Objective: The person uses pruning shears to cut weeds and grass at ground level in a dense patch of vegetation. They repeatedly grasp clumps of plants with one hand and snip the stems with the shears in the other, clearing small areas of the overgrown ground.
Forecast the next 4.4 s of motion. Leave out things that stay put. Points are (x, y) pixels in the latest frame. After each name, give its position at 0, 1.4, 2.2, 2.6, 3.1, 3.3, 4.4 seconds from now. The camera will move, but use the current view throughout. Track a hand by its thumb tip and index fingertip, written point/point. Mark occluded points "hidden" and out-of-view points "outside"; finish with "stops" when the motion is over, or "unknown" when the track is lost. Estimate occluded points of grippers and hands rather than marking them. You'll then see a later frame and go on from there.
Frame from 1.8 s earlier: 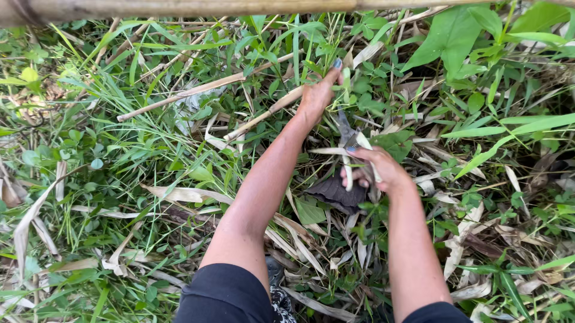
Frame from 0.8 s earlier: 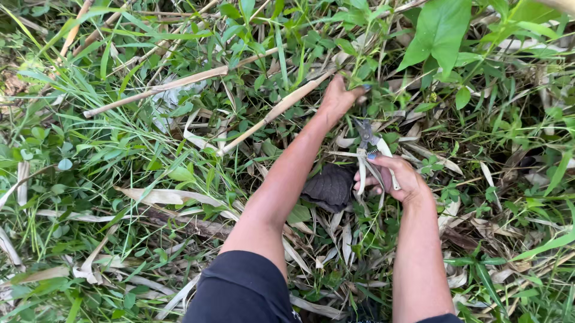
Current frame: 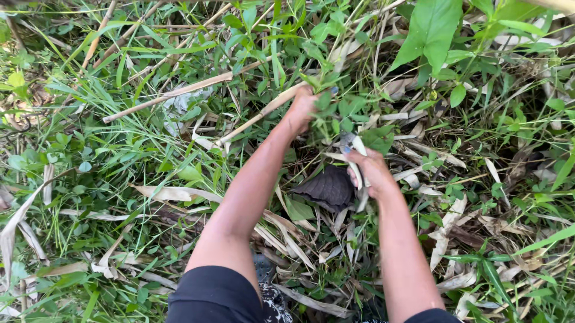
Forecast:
white-handled pruning shears: (352, 151) (340, 149) (325, 149) (346, 123) (303, 140) (305, 141) (296, 145)
bunch of leafy weeds with long stems: (332, 83) (296, 90) (288, 97) (236, 88) (192, 92) (214, 91) (269, 76)
left hand: (329, 91)/(332, 87) (299, 116)/(301, 105) (293, 113)/(294, 110) (231, 115)/(235, 106) (153, 103)/(166, 101) (190, 98)/(201, 97) (252, 97)/(251, 85)
right hand: (346, 154)/(346, 155) (349, 161)/(344, 165) (322, 157)/(321, 160) (346, 137)/(335, 136) (305, 147)/(300, 150) (302, 142)/(296, 144) (298, 154)/(293, 153)

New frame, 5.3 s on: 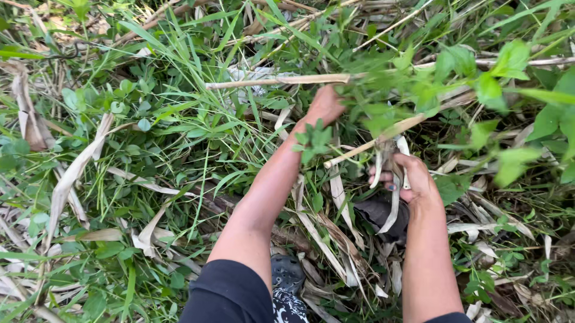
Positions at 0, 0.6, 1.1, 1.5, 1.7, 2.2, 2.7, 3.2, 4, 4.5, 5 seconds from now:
white-handled pruning shears: (389, 151) (390, 160) (403, 165) (365, 150) (361, 144) (368, 150) (366, 145) (352, 140) (353, 141) (328, 148) (325, 141)
bunch of leafy weeds with long stems: (391, 94) (418, 99) (440, 107) (389, 61) (381, 46) (351, 42) (334, 48) (322, 63) (315, 55) (283, 63) (270, 58)
left hand: (344, 99)/(350, 84) (363, 104)/(380, 83) (375, 124)/(382, 117) (355, 90)/(355, 80) (343, 85)/(346, 73) (328, 88)/(331, 76) (317, 90)/(321, 81) (308, 72)/(316, 74) (298, 80)/(304, 76) (282, 84)/(284, 78) (261, 80)/(267, 80)
right hand: (395, 156)/(380, 156) (395, 162)/(379, 161) (406, 175)/(395, 170) (370, 160)/(360, 159) (364, 154)/(356, 155) (376, 168)/(364, 164) (364, 148)/(360, 146) (357, 146)/(342, 151) (361, 155)/(348, 153) (330, 155)/(323, 161) (326, 149)/(323, 152)

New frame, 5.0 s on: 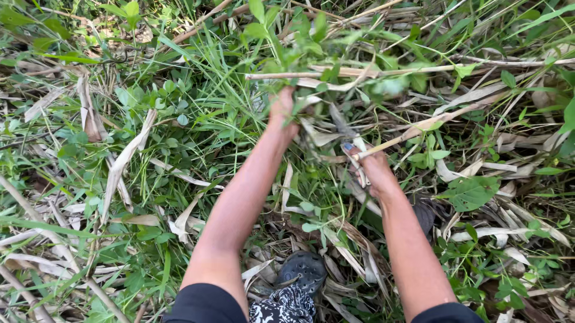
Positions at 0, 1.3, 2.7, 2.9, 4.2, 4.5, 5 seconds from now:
white-handled pruning shears: (351, 144) (374, 130) (367, 134) (360, 133) (347, 141) (336, 142) (335, 145)
clump of clover-like weeds: hidden hidden hidden hidden (297, 55) (281, 66) (267, 68)
left hand: (292, 85)/(297, 85) (356, 108)/(365, 105) (334, 80)/(340, 87) (335, 80)/(340, 91) (325, 81)/(329, 84) (317, 97)/(321, 96) (303, 101)/(299, 97)
right hand: (352, 150)/(349, 154) (377, 156)/(361, 141) (379, 150)/(367, 147) (367, 150)/(364, 145) (353, 146)/(344, 150) (337, 142)/(332, 149) (338, 156)/(332, 154)

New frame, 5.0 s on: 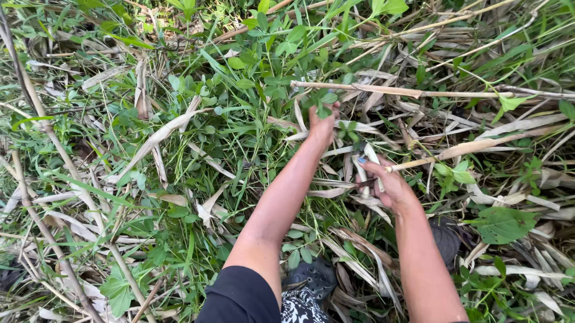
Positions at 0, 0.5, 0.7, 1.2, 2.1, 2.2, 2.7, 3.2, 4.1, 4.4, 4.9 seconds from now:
white-handled pruning shears: (362, 154) (353, 157) (351, 161) (372, 180) (462, 220) (472, 222) (533, 222) outside outside outside outside
clump of clover-like weeds: (304, 72) (291, 78) (291, 80) (247, 84) hidden hidden hidden hidden hidden hidden hidden
left hand: (334, 107)/(331, 103) (322, 113)/(321, 110) (317, 113)/(307, 106) (265, 128)/(257, 119) (411, 133)/(405, 102) (426, 148)/(433, 119) (503, 137)/(499, 128) outside/(564, 184) outside outside (566, 226)/(551, 197)
right hand: (363, 165)/(357, 163) (356, 166)/(347, 168) (348, 162)/(344, 160) (377, 193)/(366, 190) (473, 238)/(453, 231) (483, 239)/(461, 230) (532, 239)/(507, 225) outside outside outside outside/(571, 287)

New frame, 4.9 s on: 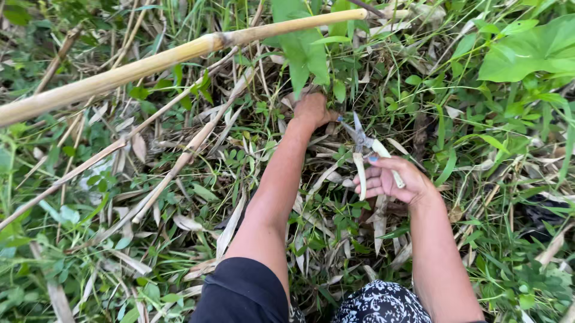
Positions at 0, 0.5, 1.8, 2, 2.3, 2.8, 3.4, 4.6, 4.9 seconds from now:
white-handled pruning shears: (365, 146) (361, 145) (428, 174) (422, 167) (398, 153) (399, 156) (374, 149) (382, 148) (383, 148)
bunch of grass and broad-leaved weeds: (310, 58) (340, 54) (391, 76) (376, 63) (358, 57) (345, 55) (339, 51) (355, 61) (356, 64)
left hand: (338, 119)/(322, 105) (359, 93)/(359, 105) (406, 137)/(401, 125) (393, 106)/(396, 111) (383, 96)/(384, 107) (364, 89)/(363, 103) (361, 85)/(359, 101) (373, 97)/(378, 100) (373, 100)/(376, 96)
right hand: (373, 160)/(358, 161) (367, 152)/(354, 155) (446, 190)/(425, 188) (437, 184)/(416, 181) (402, 165)/(391, 165) (402, 168)/(394, 165) (374, 157)/(371, 159) (384, 152)/(373, 158) (380, 152)/(377, 151)

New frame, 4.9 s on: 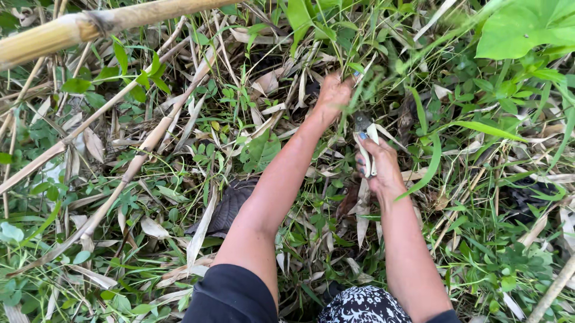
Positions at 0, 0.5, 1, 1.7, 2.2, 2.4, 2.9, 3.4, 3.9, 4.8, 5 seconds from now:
white-handled pruning shears: (366, 135) (370, 133) (349, 129) (339, 112) (331, 99) (316, 98) (310, 96) (314, 94) (300, 97) (272, 118) (266, 125)
bunch of grass and broad-leaved weeds: (334, 40) (325, 40) (294, 40) (294, 31) (295, 36) (290, 38) (265, 30) (295, 36) (280, 39) (239, 46) (234, 40)
left hand: (355, 80)/(358, 76) (344, 72)/(348, 72) (300, 74)/(304, 74) (299, 59)/(288, 39) (294, 61)/(298, 44) (297, 59)/(299, 48) (270, 39)/(265, 26) (285, 53)/(287, 38) (279, 55)/(275, 38) (234, 86)/(217, 74) (229, 69)/(226, 49)
right hand: (362, 139)/(359, 138) (374, 146)/(365, 146) (358, 144)/(348, 147) (350, 125)/(337, 132) (345, 106)/(336, 121) (326, 105)/(316, 120) (318, 105)/(311, 110) (323, 104)/(313, 114) (303, 105)/(298, 111) (286, 127)/(279, 139) (280, 133)/(274, 145)

